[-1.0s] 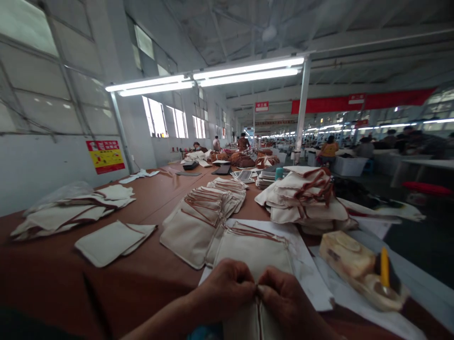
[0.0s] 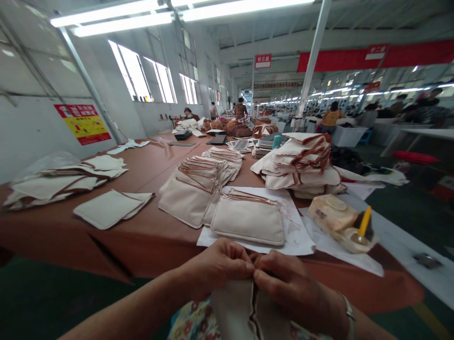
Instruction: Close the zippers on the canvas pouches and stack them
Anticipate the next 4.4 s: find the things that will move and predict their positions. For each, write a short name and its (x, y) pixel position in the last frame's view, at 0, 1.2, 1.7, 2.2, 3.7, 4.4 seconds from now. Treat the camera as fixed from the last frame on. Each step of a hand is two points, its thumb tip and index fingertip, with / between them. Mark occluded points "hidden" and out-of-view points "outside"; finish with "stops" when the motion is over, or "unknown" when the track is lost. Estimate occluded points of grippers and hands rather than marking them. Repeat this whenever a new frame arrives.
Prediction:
cream canvas pouch with brown zipper: (250, 312) (258, 298) (257, 300) (258, 305) (262, 306) (260, 317)
left hand: (260, 272)/(247, 276) (257, 247)/(250, 272) (256, 245)/(245, 277) (247, 270)/(244, 276) (244, 274)/(246, 277) (266, 279)/(237, 283)
right hand: (264, 286)/(254, 288) (262, 263)/(271, 279) (268, 266)/(273, 280) (263, 267)/(271, 283) (264, 269)/(271, 282) (267, 282)/(274, 298)

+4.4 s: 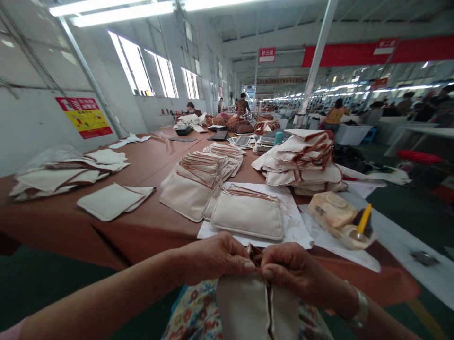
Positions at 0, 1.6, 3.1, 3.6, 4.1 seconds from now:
cream canvas pouch with brown zipper: (257, 304) (250, 276) (247, 222) (247, 208) (247, 208)
left hand: (264, 269)/(235, 273) (231, 218)/(242, 218) unknown
right hand: (265, 272)/(272, 288) (263, 246)/(255, 246) (228, 216)/(224, 217) unknown

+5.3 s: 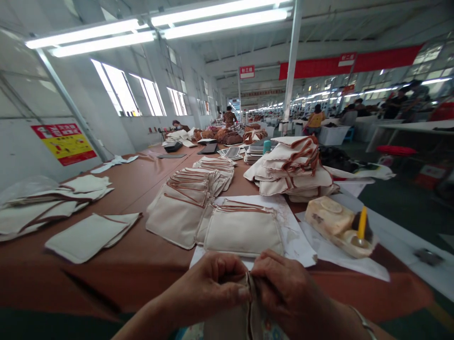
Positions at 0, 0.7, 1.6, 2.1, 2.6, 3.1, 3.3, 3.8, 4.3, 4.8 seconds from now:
cream canvas pouch with brown zipper: (238, 314) (235, 301) (247, 311) (254, 305) (248, 325) (250, 320) (251, 323) (251, 318) (256, 323) (257, 321)
left hand: (255, 296)/(244, 296) (243, 295)/(252, 292) (250, 303)/(247, 289) (239, 276)/(246, 283) (237, 287)/(243, 289) (248, 281)/(247, 285) (249, 290)/(247, 294) (252, 273)/(243, 282) (270, 294)/(249, 297) (255, 295)/(255, 309)
right hand: (262, 281)/(251, 287) (263, 271)/(261, 274) (270, 253)/(253, 275) (254, 287)/(253, 285) (255, 301)/(252, 302) (251, 309)/(253, 297) (249, 311)/(252, 296) (252, 300)/(257, 298) (256, 286)/(264, 296) (260, 281)/(264, 298)

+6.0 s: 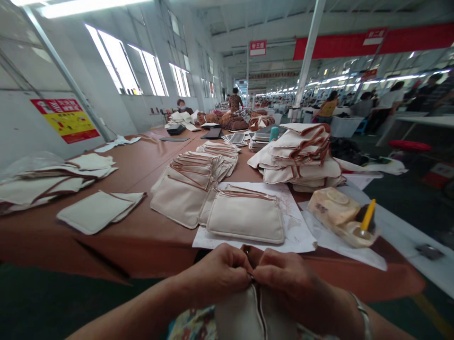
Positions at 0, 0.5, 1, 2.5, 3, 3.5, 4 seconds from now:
cream canvas pouch with brown zipper: (254, 306) (258, 308) (261, 314) (251, 327) (253, 326) (220, 245) (242, 214)
left hand: (249, 285)/(250, 290) (260, 276)/(248, 284) (265, 288)/(255, 301) (241, 304)/(251, 306) (256, 290)/(247, 297) unknown
right hand: (263, 281)/(254, 297) (283, 265)/(269, 270) (275, 283)/(274, 297) (266, 284)/(279, 298) (264, 275)/(271, 287) (235, 240)/(231, 239) (292, 151)/(290, 154)

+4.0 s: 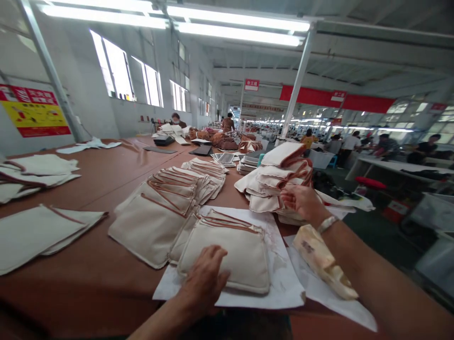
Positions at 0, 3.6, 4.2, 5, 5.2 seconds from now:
cream canvas pouch with brown zipper: (227, 257) (232, 245) stops
cream canvas pouch with brown zipper: (275, 181) outside outside outside outside
left hand: (224, 270)/(228, 255) outside (249, 303)/(247, 326) (255, 326)/outside (259, 316)/(247, 334)
right hand: (284, 186)/(282, 189) outside (262, 326)/(249, 328) (259, 314)/outside (258, 315)/(270, 337)

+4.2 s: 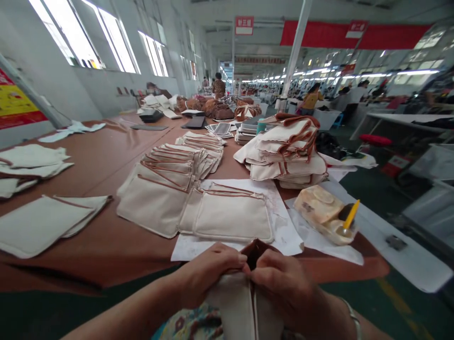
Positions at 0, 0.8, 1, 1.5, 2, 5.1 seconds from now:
cream canvas pouch with brown zipper: (245, 304) (256, 306) (254, 306) (260, 295) (254, 299) hidden
left hand: (250, 266)/(249, 282) (256, 285)/(248, 296) (260, 277)/(249, 290) (258, 306)/(250, 269) (257, 267)/(231, 276) (248, 258)/(232, 254)
right hand: (262, 283)/(251, 286) (259, 275)/(272, 295) (259, 276)/(271, 289) (260, 265)/(267, 279) (259, 273)/(269, 284) (245, 243)/(249, 252)

